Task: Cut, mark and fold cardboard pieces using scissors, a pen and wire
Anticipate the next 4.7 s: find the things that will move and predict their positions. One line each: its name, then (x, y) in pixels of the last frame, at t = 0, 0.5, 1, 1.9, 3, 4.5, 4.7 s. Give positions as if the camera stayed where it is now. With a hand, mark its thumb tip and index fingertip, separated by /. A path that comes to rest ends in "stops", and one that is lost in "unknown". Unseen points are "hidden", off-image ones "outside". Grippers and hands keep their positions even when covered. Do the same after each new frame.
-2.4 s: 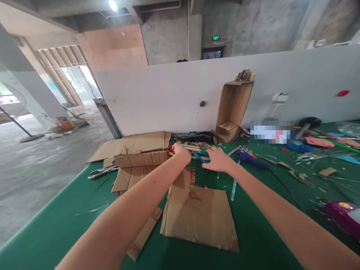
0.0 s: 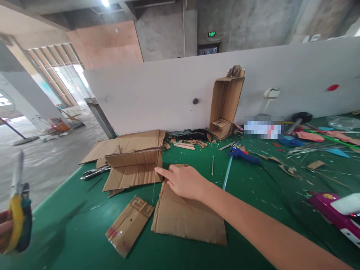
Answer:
folded cardboard corner piece: (134, 167) (131, 167) (131, 153) (186, 123) (163, 155) (173, 131) (175, 132)
large notched cardboard sheet: (187, 211) (187, 211) (187, 211) (187, 211) (187, 211) (187, 211) (190, 200)
right hand: (170, 178)/(156, 167) (163, 171)/(155, 173) (167, 165)/(161, 166) (188, 147)/(187, 145) (188, 173)/(188, 156) (186, 138)/(182, 125) (187, 167)/(185, 161)

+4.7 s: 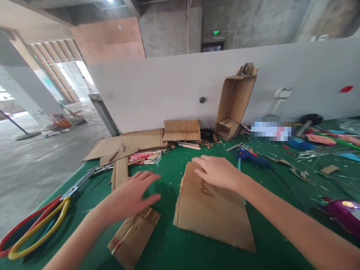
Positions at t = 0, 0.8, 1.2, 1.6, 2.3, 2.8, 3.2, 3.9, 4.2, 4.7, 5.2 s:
large notched cardboard sheet: (211, 208) (180, 220) (177, 180) (176, 173) (177, 179) (180, 181) (178, 183) stops
small printed cardboard rectangle: (135, 236) (190, 203) (198, 214) (195, 205) (204, 204) (199, 215) (197, 205) (194, 197) stops
left hand: (155, 197)/(159, 181) (191, 183)/(195, 183) (203, 243)/(211, 198) (198, 226)/(208, 191) (199, 226)/(213, 204) (189, 243)/(209, 215) (206, 258)/(206, 213) (202, 226)/(207, 205) (207, 226)/(206, 204) (217, 244)/(205, 205) (214, 240)/(204, 205)
right hand: (197, 169)/(194, 162) (208, 178)/(201, 173) (207, 179)/(203, 179) (206, 177)/(203, 175) (212, 169)/(208, 178) (212, 200)/(203, 185) (209, 209)/(198, 195) (205, 206)/(198, 196) (205, 207)/(198, 194) stops

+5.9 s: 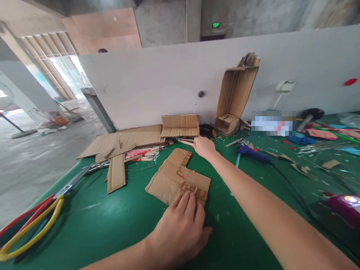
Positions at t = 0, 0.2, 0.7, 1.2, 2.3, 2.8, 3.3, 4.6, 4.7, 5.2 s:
pale pink pen: (187, 141) (187, 145) (193, 161) hidden (195, 144) (197, 139) (198, 138) (214, 158) (213, 154) (197, 160)
translucent pen cap: hidden hidden (187, 162) hidden (189, 145) (192, 139) (193, 137) (209, 157) (207, 153) (193, 159)
blue hot glue gun: (254, 154) (254, 154) (254, 154) (254, 154) (254, 154) (254, 154) (254, 154) (240, 151) (238, 150) (240, 156)
right hand: (193, 146)/(194, 144) (196, 148)/(195, 145) (196, 161)/(202, 162) unknown

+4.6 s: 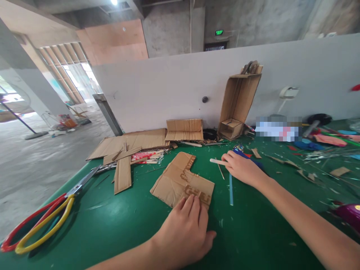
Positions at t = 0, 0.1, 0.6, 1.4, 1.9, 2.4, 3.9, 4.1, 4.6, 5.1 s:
small printed cardboard rectangle: (196, 196) (196, 196) (196, 196) (196, 197) (192, 197) (183, 204) (193, 201) (193, 202) (193, 201) (186, 208)
pale pink pen: (219, 162) (218, 158) (202, 163) (204, 169) (200, 172) (195, 175) (198, 167) (197, 170) (196, 170) (185, 186)
translucent pen cap: (213, 160) (212, 157) (198, 162) (201, 168) stops
left hand: (214, 232)/(205, 206) (215, 234)/(205, 205) (211, 232)/(206, 206) (208, 231)/(207, 205) (205, 227)/(205, 207) (206, 228)/(205, 207) (210, 235)/(209, 212) stops
right hand: (226, 162)/(224, 163) (222, 160)/(222, 158) (209, 168)/(203, 164) (205, 169)/(210, 173) (210, 165)/(203, 159) (177, 169)/(175, 179) (190, 157)/(184, 172) (188, 160)/(183, 175) (189, 159)/(183, 175) (174, 189)/(185, 195)

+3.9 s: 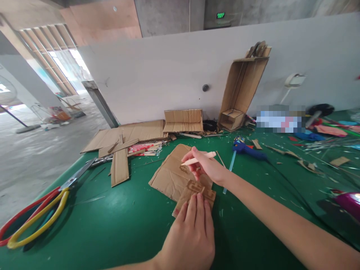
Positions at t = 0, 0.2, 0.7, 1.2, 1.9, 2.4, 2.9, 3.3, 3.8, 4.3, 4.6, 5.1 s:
small printed cardboard rectangle: (194, 194) (194, 194) (194, 193) (187, 200) (193, 194) (195, 192) (193, 195) (193, 194) (208, 226) (257, 245) (199, 200) (151, 163)
pale pink pen: (199, 158) (197, 161) (197, 161) (185, 178) (190, 168) (197, 165) (213, 173) (219, 174) (221, 157) (210, 161) (216, 155) (208, 171)
translucent pen cap: (202, 159) (202, 159) (202, 159) (202, 159) (202, 159) (202, 159) (202, 159) (202, 159) (202, 159) (202, 159) (205, 154) (191, 169)
left hand: (211, 227)/(210, 203) (211, 226)/(210, 204) (210, 224)/(210, 203) (210, 224)/(210, 203) (211, 222)/(209, 202) (212, 222)/(209, 202) (209, 223)/(209, 202) (209, 224)/(210, 203) outside/(230, 249) (214, 247)/(231, 240) (168, 163)/(179, 158) (190, 167)/(193, 168)
right hand: (190, 148)/(184, 163) (189, 151)/(183, 166) (189, 150)/(183, 166) (173, 182)/(185, 187) (183, 175)/(191, 182) (189, 169)/(195, 175) (204, 176)/(211, 181) (212, 178)/(221, 183) (210, 156)/(207, 154) (209, 160)/(199, 155) (209, 157)/(205, 150) (198, 169)/(193, 163)

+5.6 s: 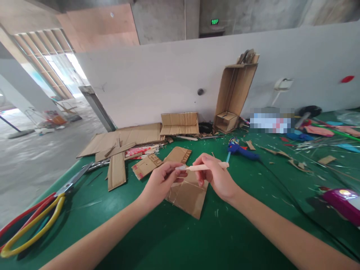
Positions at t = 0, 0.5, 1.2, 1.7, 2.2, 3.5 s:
red and yellow scissors: (53, 200) (53, 200) (53, 200) (53, 200) (56, 183) (150, 170)
large notched cardboard sheet: (184, 192) (184, 192) (181, 185) stops
pale pink pen: (205, 167) (204, 169) (201, 145) stops
translucent pen cap: (181, 169) (187, 172) hidden hidden hidden hidden
left hand: (182, 169)/(184, 167) (185, 172)/(190, 172) (172, 169)/(167, 159) unknown
right hand: (201, 157)/(196, 168) (196, 159)/(197, 169) (196, 170)/(193, 163) (196, 169)/(195, 162) (196, 168)/(196, 162) (194, 172)/(190, 170)

